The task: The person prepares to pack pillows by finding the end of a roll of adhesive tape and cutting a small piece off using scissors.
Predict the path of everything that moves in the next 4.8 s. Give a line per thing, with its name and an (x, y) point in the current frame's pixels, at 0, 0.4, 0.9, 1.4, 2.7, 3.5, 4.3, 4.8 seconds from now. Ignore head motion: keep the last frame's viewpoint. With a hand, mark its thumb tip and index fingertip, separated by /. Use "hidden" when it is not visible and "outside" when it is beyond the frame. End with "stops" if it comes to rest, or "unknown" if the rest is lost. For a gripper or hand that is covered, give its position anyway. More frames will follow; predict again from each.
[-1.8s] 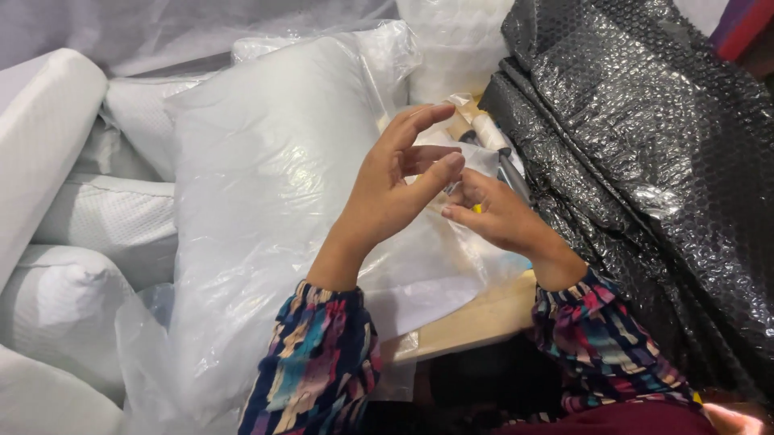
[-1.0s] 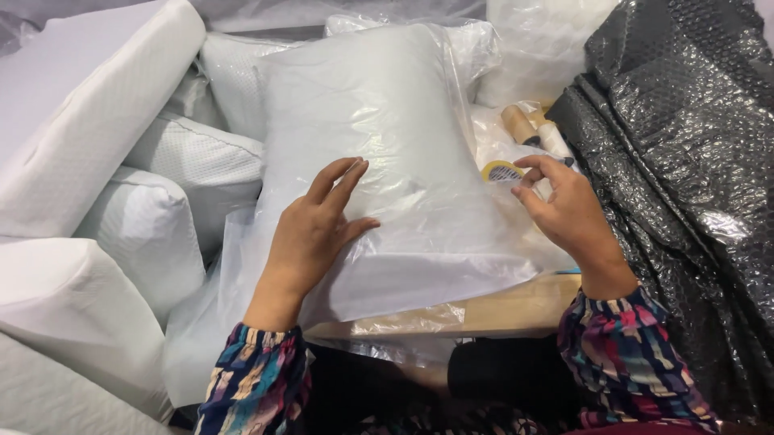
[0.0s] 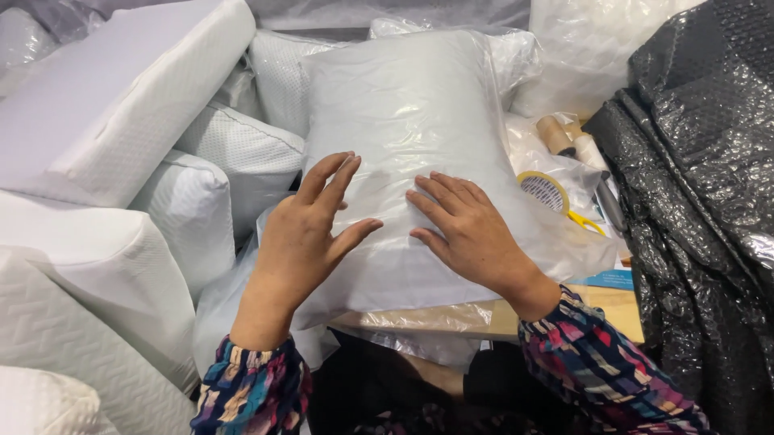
small piece of clear tape: hidden hidden (254, 224) hidden hidden (442, 167) (447, 175) (486, 147)
left hand: (378, 220)/(357, 160) (292, 249)/(240, 172) (289, 268)/(234, 213) (235, 249)/(206, 218) (366, 219)/(347, 181) (439, 206)/(438, 167) (436, 209)/(443, 198) (437, 213)/(433, 212)
right hand: (411, 231)/(406, 194) (422, 214)/(424, 198) (427, 211)/(420, 181) (431, 210)/(424, 176) (463, 181)/(468, 173) (444, 179)/(450, 149) (445, 180)/(452, 152) (502, 156)/(484, 143)

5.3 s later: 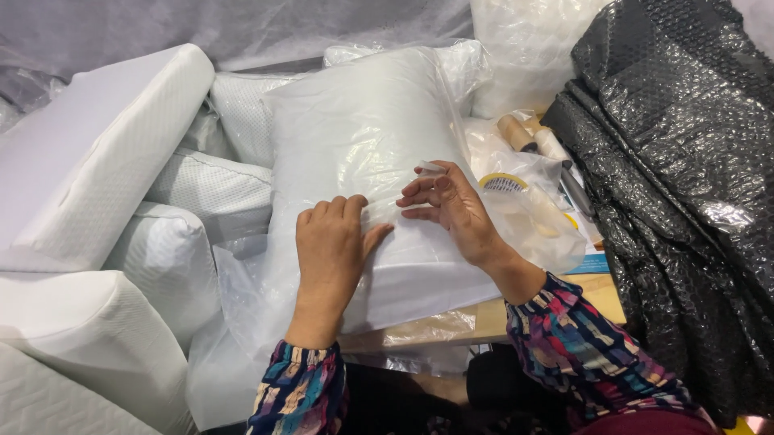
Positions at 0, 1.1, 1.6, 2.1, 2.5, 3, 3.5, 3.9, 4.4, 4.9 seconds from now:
small piece of clear tape: (431, 169) (400, 196) hidden hidden hidden hidden hidden hidden (402, 191) (407, 181)
left hand: (388, 226)/(360, 203) (370, 213)/(360, 201) (370, 213)/(360, 201) (369, 213)/(361, 206) (369, 217)/(369, 210) (373, 207)/(367, 210) (382, 198)/(366, 209) (377, 201)/(366, 209) (373, 212)/(368, 206) (372, 207)/(370, 195)
right hand: (446, 176)/(416, 171) (407, 199)/(403, 194) (401, 199)/(391, 197) (397, 210)/(385, 207) (394, 215)/(382, 209) (393, 220)/(387, 215) (394, 223)/(388, 218) (392, 221)/(385, 212) (411, 187)/(401, 184) (419, 177)/(409, 161)

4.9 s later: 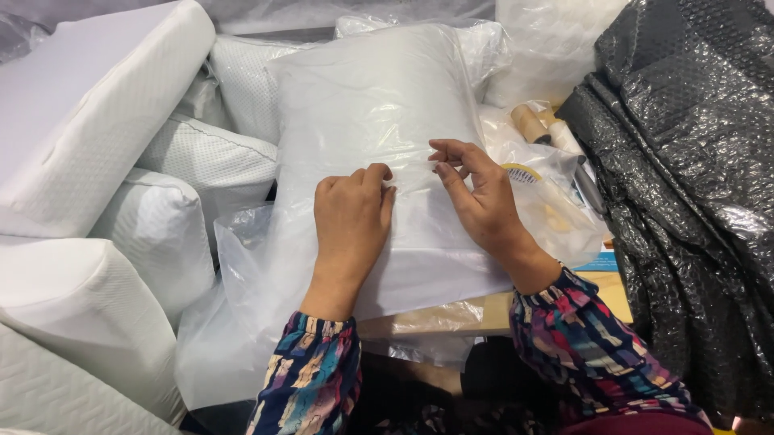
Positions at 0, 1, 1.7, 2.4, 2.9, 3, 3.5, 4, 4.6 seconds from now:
small piece of clear tape: (429, 163) (434, 161) (405, 184) (404, 181) (406, 177) (404, 180) stops
left hand: (387, 189)/(386, 177) (393, 187)/(403, 181) (408, 182)/(400, 187) (406, 186)/(402, 186) (412, 190)/(397, 168) (414, 190)/(401, 172) (405, 186)/(403, 183) (418, 195)/(400, 184) (405, 189)/(403, 190)
right hand: (443, 160)/(432, 142) (444, 158)/(441, 157) (417, 181)/(420, 177) (412, 187)/(415, 177) (421, 176)/(420, 181) (416, 180)/(415, 184) stops

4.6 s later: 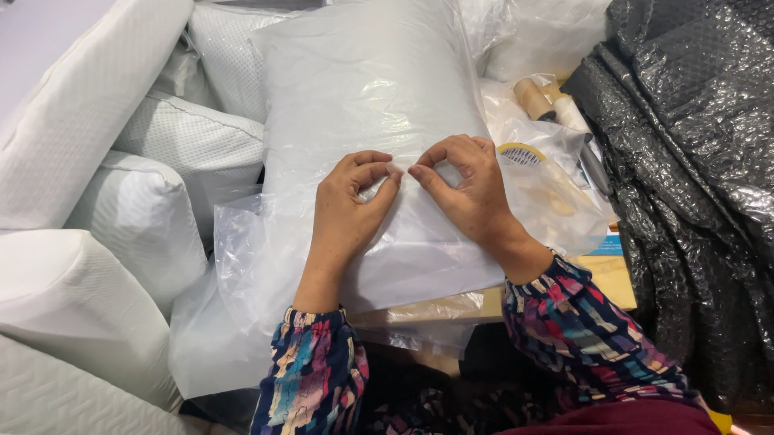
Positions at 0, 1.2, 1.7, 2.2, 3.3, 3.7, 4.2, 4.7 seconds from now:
small piece of clear tape: (404, 168) (419, 102) (413, 146) (404, 160) (395, 160) stops
left hand: (403, 174)/(401, 175) (394, 168)/(390, 162) (395, 186)/(384, 178) (395, 183)/(374, 156) (393, 187)/(386, 163) (394, 188)/(382, 165) (394, 188)/(382, 168) (390, 189)/(389, 165)
right hand: (413, 165)/(418, 169) (424, 159)/(432, 114) (426, 145)/(431, 128) (409, 162)/(411, 155) (402, 167)/(406, 159) (403, 168)/(411, 152) (406, 170)/(403, 157) (402, 172)/(396, 152)

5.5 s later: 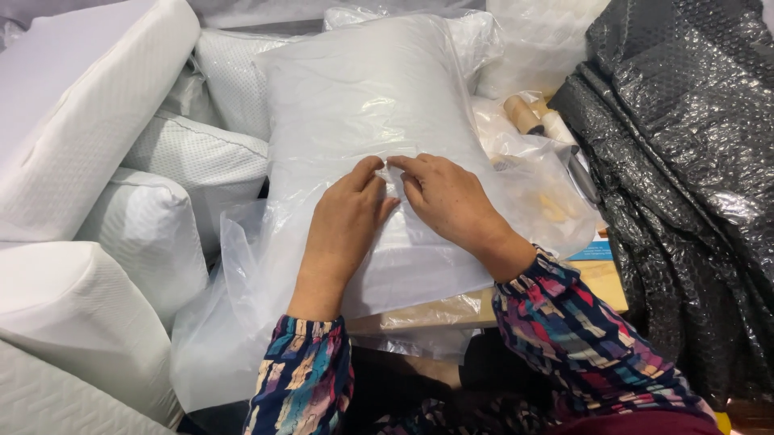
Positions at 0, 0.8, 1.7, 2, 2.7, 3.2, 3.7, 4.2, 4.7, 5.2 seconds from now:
white pillow in clear plastic bag: (373, 164) (373, 164) (384, 159) (393, 161) (441, 142) (447, 140) (433, 146) (453, 139) (419, 151) (409, 153)
left hand: (395, 198)/(381, 188) (394, 196)/(381, 189) (399, 189)/(384, 175) (415, 189)/(386, 173) (550, 189)/(523, 150) (540, 185)/(509, 172) (540, 183)/(534, 188) (536, 181)/(524, 178) (501, 170)/(492, 142) (493, 171)/(480, 168)
right hand: (407, 175)/(398, 162) (411, 170)/(403, 157) (444, 194)/(432, 179) (531, 149)/(532, 118) (584, 174)/(565, 135) (570, 206)/(557, 207) (523, 190)/(538, 178) (548, 223)/(531, 232) (521, 223)/(514, 213) (525, 235)/(516, 214)

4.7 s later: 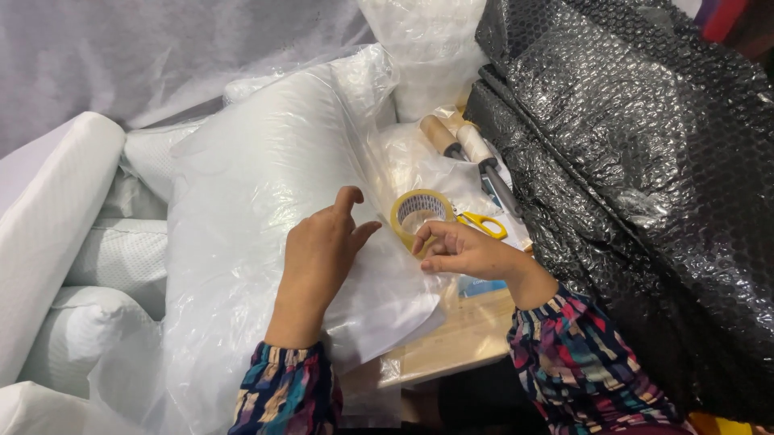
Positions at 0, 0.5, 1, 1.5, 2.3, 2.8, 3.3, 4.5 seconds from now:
white pillow in clear plastic bag: (284, 230) (276, 233) (276, 234) (272, 239) (235, 273) (227, 276) (221, 281) (238, 273)
left hand: (371, 228)/(355, 202) (371, 226)/(360, 224) (375, 226)/(354, 218) (378, 285)/(352, 248) (123, 434)/(11, 430) (141, 386)/(147, 381) (152, 405)/(146, 403) (166, 356)/(171, 341)
right hand: (421, 268)/(416, 256) (426, 280)/(415, 259) (417, 269)/(404, 241) (416, 266)/(396, 250) (328, 261)/(325, 247) (309, 269)/(318, 256) (310, 265)/(323, 254) (317, 263)/(320, 253)

